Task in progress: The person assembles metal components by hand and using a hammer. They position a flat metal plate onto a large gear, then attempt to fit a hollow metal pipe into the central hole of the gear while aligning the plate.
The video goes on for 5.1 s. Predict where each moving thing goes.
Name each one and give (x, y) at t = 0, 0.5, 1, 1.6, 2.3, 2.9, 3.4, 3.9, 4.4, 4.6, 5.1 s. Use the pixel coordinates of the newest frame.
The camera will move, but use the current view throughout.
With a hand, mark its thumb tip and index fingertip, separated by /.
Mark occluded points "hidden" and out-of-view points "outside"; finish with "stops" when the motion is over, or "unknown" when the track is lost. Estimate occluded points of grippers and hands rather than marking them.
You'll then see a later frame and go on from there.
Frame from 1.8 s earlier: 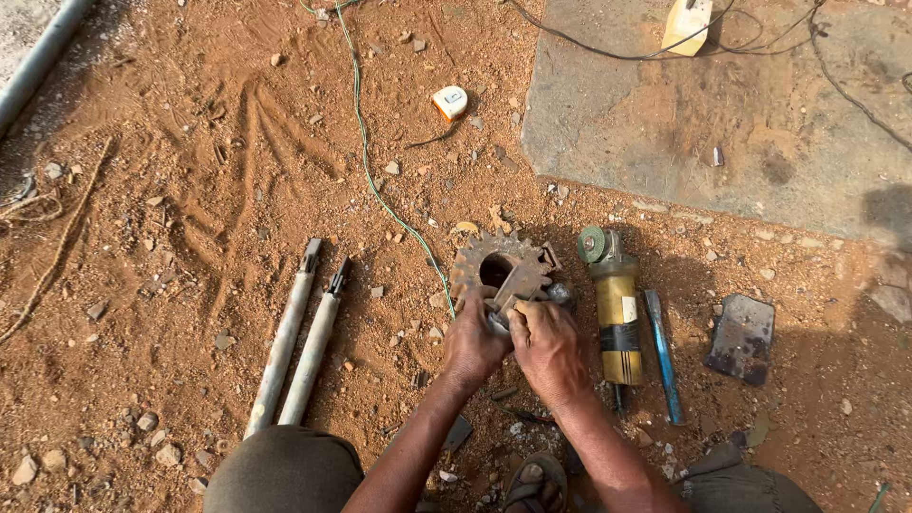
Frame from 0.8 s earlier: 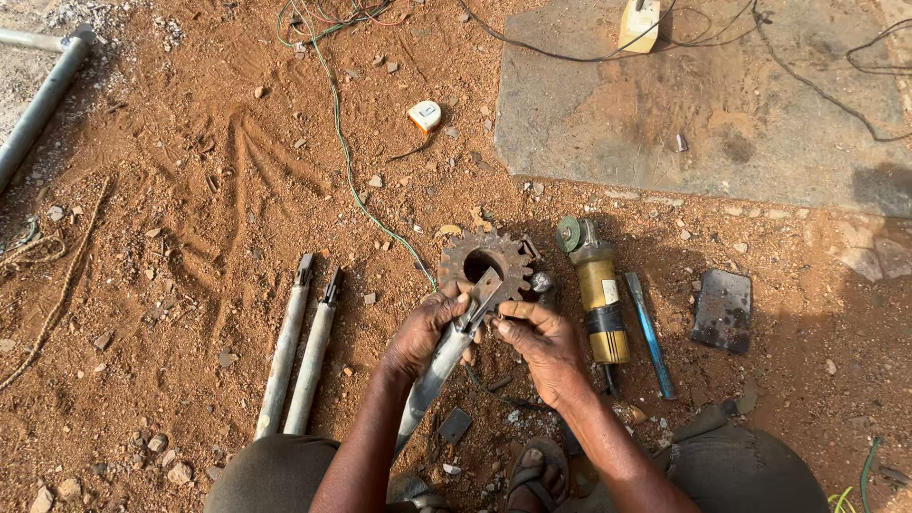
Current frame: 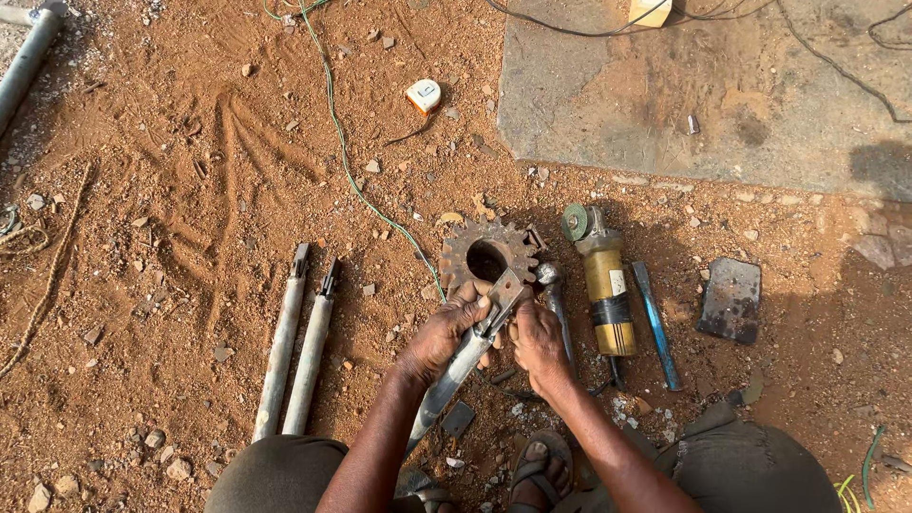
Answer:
long galvanized pipe with metal end plate: (447, 385) (449, 386) (457, 388) (456, 390) (452, 394) (457, 396) (458, 397) stops
left hand: (487, 299)/(499, 301) (489, 297)/(503, 307) (499, 306)/(510, 307) (498, 306)/(507, 308) (500, 306)/(511, 308) (500, 308)/(511, 311) stops
right hand: (529, 296)/(515, 326) (532, 304)/(518, 314) (532, 312)/(521, 311) (529, 319)/(517, 313) (527, 311)/(512, 310) (531, 307)/(504, 306) (528, 315)/(511, 311) (528, 319)/(514, 310) (530, 319)/(515, 318) (524, 314)/(510, 317) (530, 320)/(511, 320)

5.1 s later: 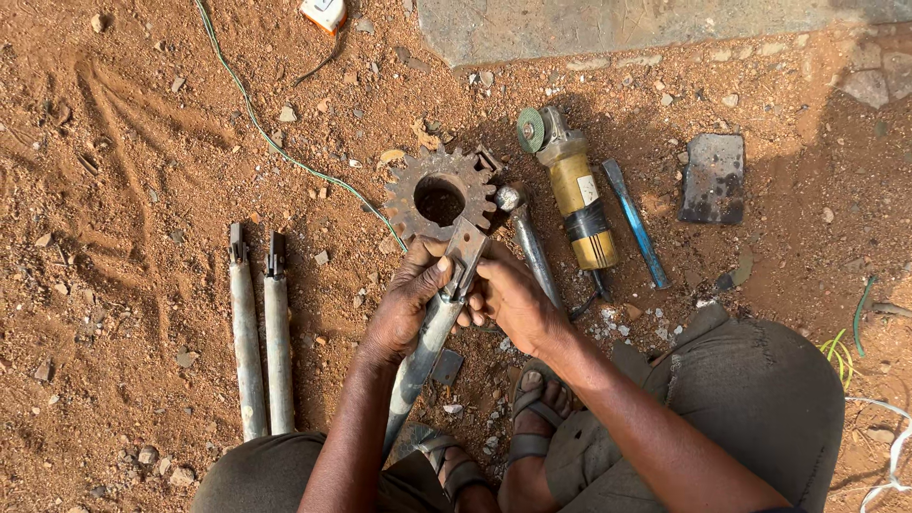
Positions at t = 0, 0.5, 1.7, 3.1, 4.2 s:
long galvanized pipe with metal end plate: (416, 368) (419, 370) (419, 374) (414, 372) (395, 215)
left hand: (446, 261)/(457, 258) (451, 264)/(461, 262) (452, 270)/(468, 264) (440, 266)/(448, 265) (413, 216)/(379, 209)
right hand: (479, 258)/(459, 261) (484, 264)/(469, 279) (489, 272)/(495, 296) (468, 271)/(452, 273) (523, 276)/(546, 244)

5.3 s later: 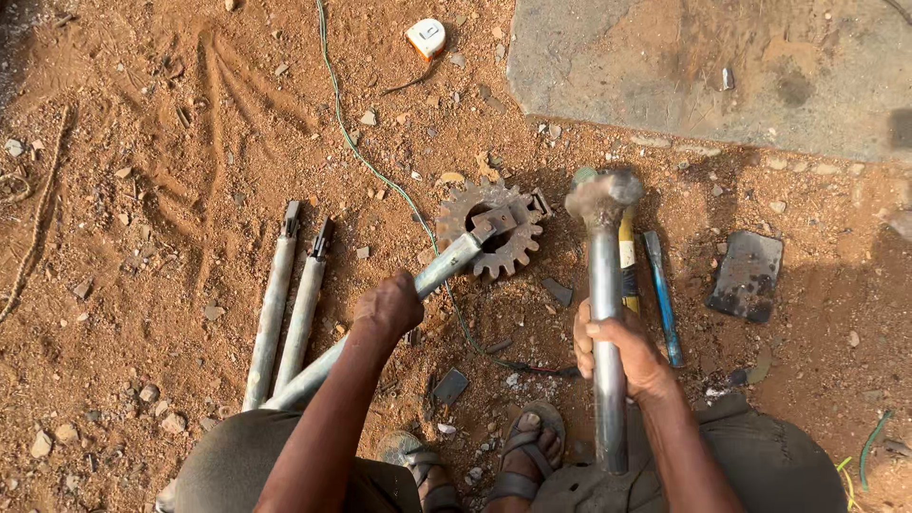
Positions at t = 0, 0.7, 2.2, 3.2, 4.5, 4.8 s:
long galvanized pipe with metal end plate: (339, 353) (293, 367) (417, 289) (444, 282) (500, 303) (501, 310)
steel-handled hammer: (606, 292) (615, 239) (582, 307) (573, 299) (587, 310) (587, 310)
left hand: (405, 301)/(400, 296) (399, 296)/(391, 294) (428, 318)/(399, 295) (443, 289)/(432, 300) (516, 323)/(516, 274) (519, 324)/(522, 281)
right hand: (590, 328)/(583, 327) (584, 285)/(593, 282) (564, 307)/(581, 315) (562, 299)/(590, 284) (541, 297)/(532, 287) (549, 296)/(530, 295)

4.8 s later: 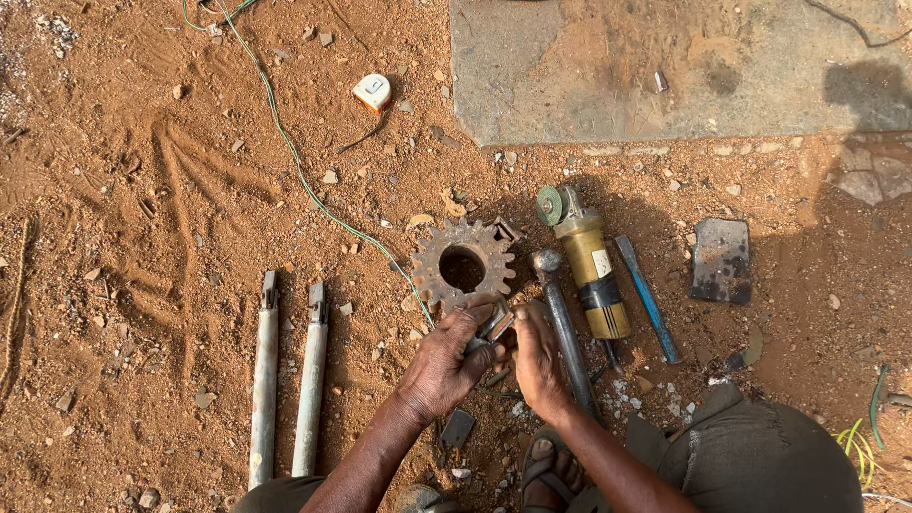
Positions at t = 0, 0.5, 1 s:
right hand: (528, 316)/(511, 318) (517, 342)/(503, 334) (534, 316)/(490, 328)

